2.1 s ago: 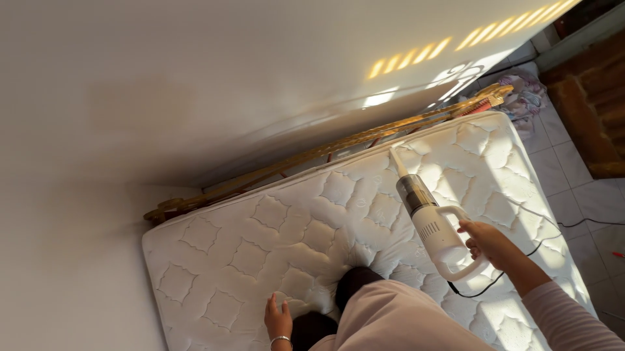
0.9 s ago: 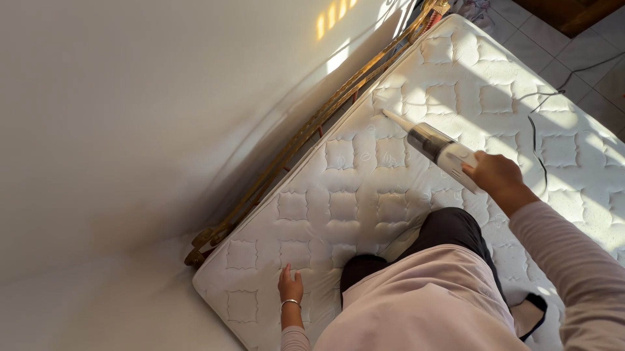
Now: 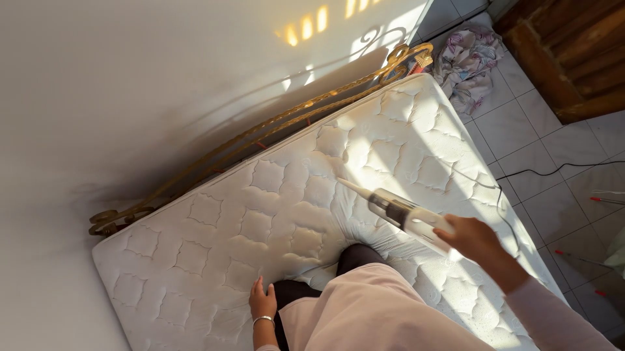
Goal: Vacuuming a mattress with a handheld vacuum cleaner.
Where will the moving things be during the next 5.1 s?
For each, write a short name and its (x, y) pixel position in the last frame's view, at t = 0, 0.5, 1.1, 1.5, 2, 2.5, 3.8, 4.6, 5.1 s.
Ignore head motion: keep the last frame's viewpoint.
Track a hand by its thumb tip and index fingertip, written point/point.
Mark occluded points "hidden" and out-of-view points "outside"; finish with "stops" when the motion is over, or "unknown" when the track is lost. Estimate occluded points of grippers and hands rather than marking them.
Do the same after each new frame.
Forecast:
white corded handheld vacuum cleaner: (412, 218) (424, 158) (415, 167) (416, 152) (432, 161) (454, 132) (418, 201) (451, 180) (461, 201)
left hand: (271, 284)/(261, 275) (282, 281)/(272, 273) (277, 278)/(267, 270) (261, 277)/(252, 269) (252, 279)/(244, 270) (261, 283)/(251, 275) (259, 275)/(251, 267) (264, 275)/(256, 266) (275, 271)/(266, 262)
right hand: (434, 231)/(443, 228) (447, 157)/(450, 165) (445, 162)/(443, 175) (441, 143)/(442, 155) (440, 164)/(454, 166) (466, 141)/(477, 135) (444, 208)/(444, 220) (474, 185)/(473, 199) (484, 209)/(491, 220)

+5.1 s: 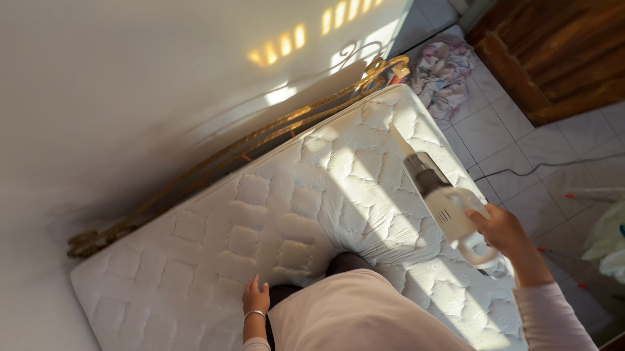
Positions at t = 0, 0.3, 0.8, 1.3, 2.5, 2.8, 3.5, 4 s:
white corded handheld vacuum cleaner: (443, 203) (406, 193) (407, 185) (384, 258) (406, 236) (371, 212) (320, 241) (355, 251)
left hand: (267, 284)/(257, 275) (267, 313)/(256, 309) (269, 314)/(257, 311) outside outside (344, 345)/outside (344, 326)/(320, 343) (343, 329)/(317, 347)
right hand: (465, 210)/(473, 220) (426, 195)/(437, 203) (432, 178)/(440, 188) (409, 253)/(417, 261) (423, 233)/(436, 224) (410, 199)/(395, 200) (334, 227)/(348, 225) (389, 248)/(381, 243)

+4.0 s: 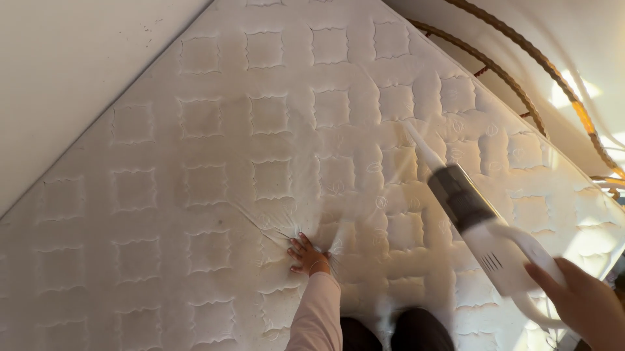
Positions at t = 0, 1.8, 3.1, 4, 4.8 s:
white corded handheld vacuum cleaner: (486, 237) (445, 192) (448, 295) outside outside
left hand: (330, 254)/(298, 233) (337, 250)/(306, 231) outside outside outside
right hand: (541, 277)/(531, 266) (489, 201)/(495, 192) (465, 304)/(472, 281) outside outside

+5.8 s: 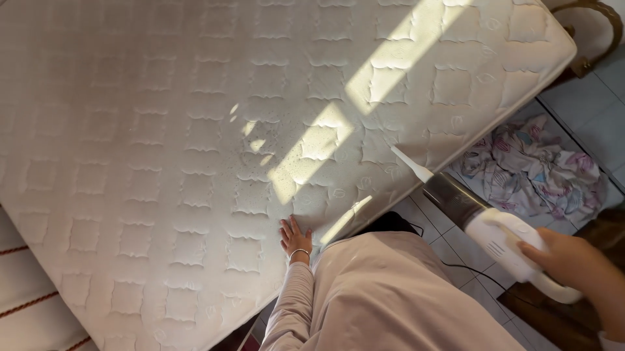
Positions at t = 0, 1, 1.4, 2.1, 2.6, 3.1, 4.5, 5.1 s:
white corded handheld vacuum cleaner: (485, 224) (499, 165) (600, 211) (605, 184) outside outside (538, 226) (504, 258)
left hand: (310, 230)/(289, 216) (333, 239)/(308, 235) (346, 227)/(320, 231) (339, 250)/(324, 252) (345, 238)/(327, 245) (342, 228)/(344, 231) (322, 235)/(330, 234) (300, 257)/(308, 254)
right hand: (522, 246)/(531, 243) (536, 178)/(542, 175) outside outside outside outside (565, 251)/(568, 248) (550, 299)/(556, 281)

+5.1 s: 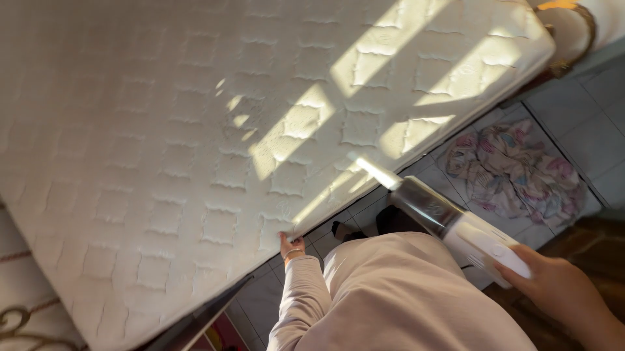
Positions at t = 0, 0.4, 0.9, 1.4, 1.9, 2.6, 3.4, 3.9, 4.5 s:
white corded handheld vacuum cleaner: (461, 230) (393, 217) (438, 194) (289, 273) (267, 283) (340, 242) (479, 164) (436, 196) (263, 302)
left hand: (275, 233)/(284, 232) (284, 298)/(284, 292) (334, 309)/(332, 303) (323, 338)/(318, 331) outside/(283, 348) (318, 331)/(315, 325) (310, 309)/(307, 303) (316, 327)/(313, 320) (323, 350)/(319, 342)
right hand: (498, 267)/(507, 252) (432, 233)/(429, 215) (488, 193)/(476, 169) (311, 270)/(305, 251) (286, 280)/(285, 265) (370, 240)/(369, 222) (526, 163)/(524, 141) (496, 188)/(485, 172) (279, 294)/(275, 274)

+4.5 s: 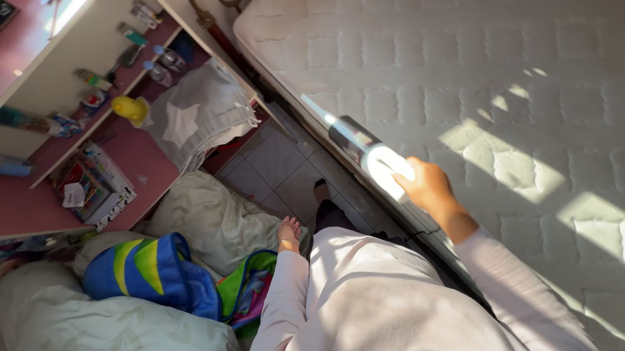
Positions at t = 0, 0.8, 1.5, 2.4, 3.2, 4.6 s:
white corded handheld vacuum cleaner: (377, 161) (285, 71) (364, 147) (367, 90) (324, 29) (309, 7)
left hand: (285, 219)/(287, 214) (265, 173)/(269, 171) (284, 174)/(288, 172) (285, 131)/(289, 131) (277, 70)/(273, 60) (288, 75)/(283, 66)
right hand: (394, 175)/(405, 167) (295, 79)/(308, 81) (385, 160)/(394, 162) (392, 108)/(402, 104) (338, 46)/(350, 40) (323, 14)/(337, 7)

